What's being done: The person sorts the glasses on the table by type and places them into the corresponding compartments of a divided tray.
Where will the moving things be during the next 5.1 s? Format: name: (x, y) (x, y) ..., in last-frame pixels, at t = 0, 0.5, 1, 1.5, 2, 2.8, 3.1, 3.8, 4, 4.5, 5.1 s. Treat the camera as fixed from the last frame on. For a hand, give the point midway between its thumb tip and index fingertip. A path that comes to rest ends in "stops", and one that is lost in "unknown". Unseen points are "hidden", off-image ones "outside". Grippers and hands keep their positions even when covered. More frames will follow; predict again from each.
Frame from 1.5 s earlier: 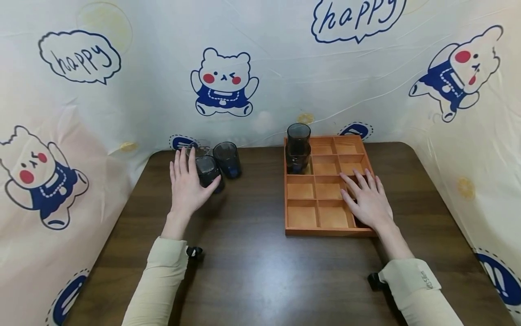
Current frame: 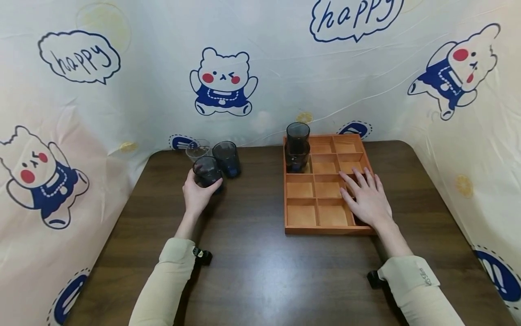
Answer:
tall dark tinted glass: (208, 173) (214, 175) (229, 178) (250, 178) (263, 174) (281, 169) (291, 170) (307, 174) (309, 176) (308, 178) (304, 181)
left hand: (203, 172) (208, 175) (221, 179) (241, 179) (256, 175) (273, 169) (281, 170) (299, 174) (300, 176) (301, 179) (298, 182)

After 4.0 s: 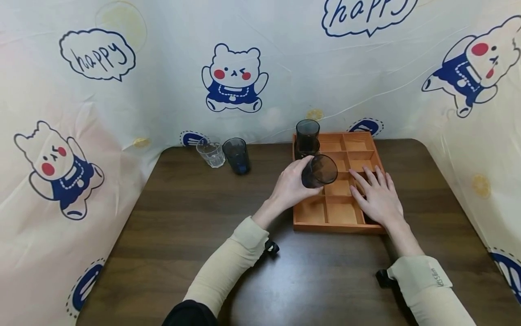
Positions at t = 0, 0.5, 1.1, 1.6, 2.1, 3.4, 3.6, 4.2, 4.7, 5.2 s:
tall dark tinted glass: (320, 172) (319, 174) (315, 177) (312, 178) stops
left hand: (311, 172) (311, 175) (308, 179) (305, 179) (304, 180) (293, 176) (288, 175) (253, 167) (233, 162) (228, 160)

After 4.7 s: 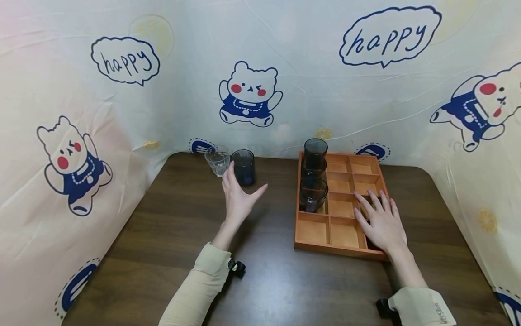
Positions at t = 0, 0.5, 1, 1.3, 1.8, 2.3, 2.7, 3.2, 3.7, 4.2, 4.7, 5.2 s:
tall dark tinted glass: (243, 168) (243, 168) (243, 168) (243, 168) (243, 165) (243, 164) (243, 163) (244, 165) (247, 169) (251, 171) (258, 177) (259, 180)
left hand: (242, 172) (236, 170) (237, 169) (238, 168) (238, 166) (239, 165) (238, 164) (239, 164) (243, 168) (246, 171) (252, 175) (253, 179)

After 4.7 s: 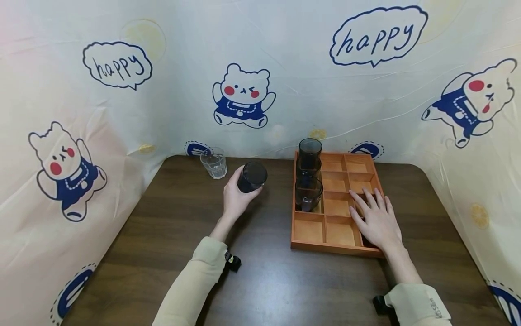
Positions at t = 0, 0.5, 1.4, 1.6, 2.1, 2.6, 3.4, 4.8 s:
tall dark tinted glass: (252, 177) (254, 181) (266, 187) (267, 190) (269, 198) (279, 205) (302, 215) (315, 219)
left hand: (247, 176) (248, 180) (258, 188) (259, 191) (263, 199) (274, 206) (297, 217) (311, 220)

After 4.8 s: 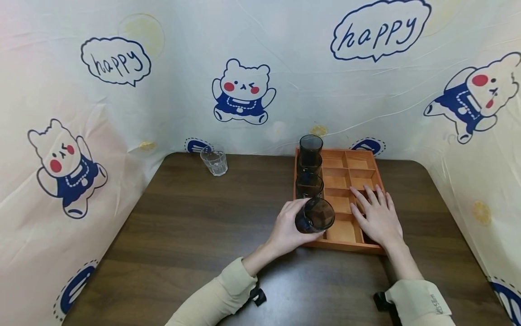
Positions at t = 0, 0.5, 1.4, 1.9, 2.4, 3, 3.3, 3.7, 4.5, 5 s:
left hand: (311, 217) (309, 219) (305, 220) (302, 219) (272, 202) (223, 171) (214, 168) (203, 162) (203, 154) (206, 153)

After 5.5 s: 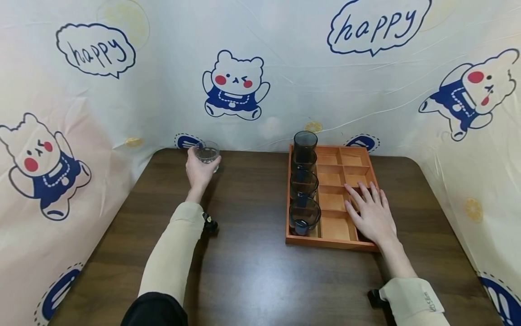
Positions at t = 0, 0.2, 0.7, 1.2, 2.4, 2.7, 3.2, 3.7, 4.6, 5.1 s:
clear faceted glass: (208, 154) (211, 153) (221, 149) (237, 145) (278, 132) (288, 123) (313, 119) (324, 124) (341, 137) (340, 145)
left hand: (200, 151) (203, 151) (214, 148) (231, 143) (272, 130) (282, 122) (306, 118) (319, 118) (335, 131) (334, 140)

